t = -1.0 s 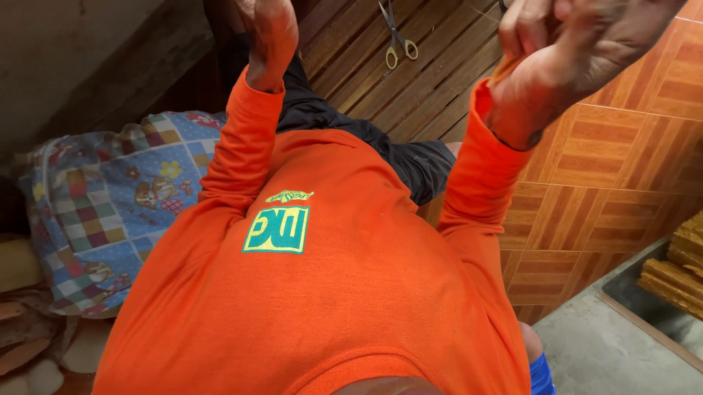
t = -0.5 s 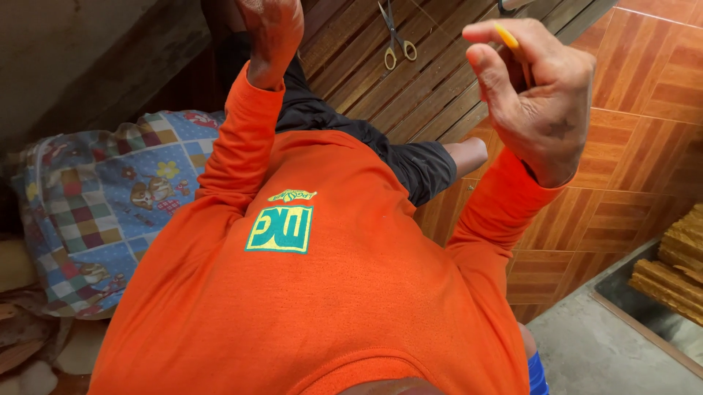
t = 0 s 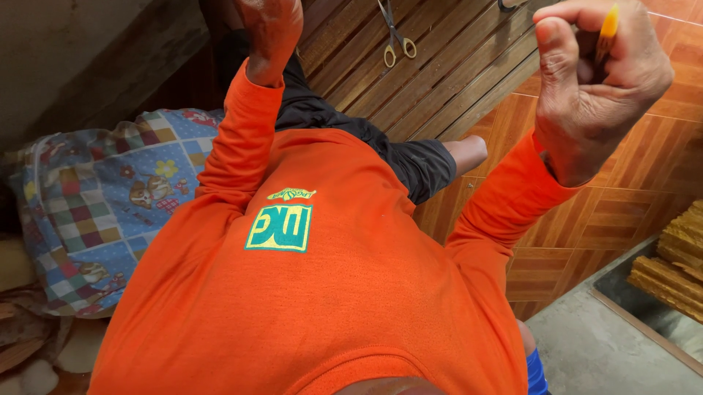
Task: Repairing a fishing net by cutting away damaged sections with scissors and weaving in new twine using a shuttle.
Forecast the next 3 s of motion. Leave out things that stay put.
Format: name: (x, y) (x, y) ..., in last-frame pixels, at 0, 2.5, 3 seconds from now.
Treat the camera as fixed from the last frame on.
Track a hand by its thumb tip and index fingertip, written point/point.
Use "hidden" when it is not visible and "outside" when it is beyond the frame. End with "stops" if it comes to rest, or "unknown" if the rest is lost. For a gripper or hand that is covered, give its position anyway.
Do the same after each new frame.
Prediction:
yellow netting shuttle: (606, 35) (419, 56) (408, 37)
right hand: (548, 10)/(546, 26) outside/(416, 0) outside

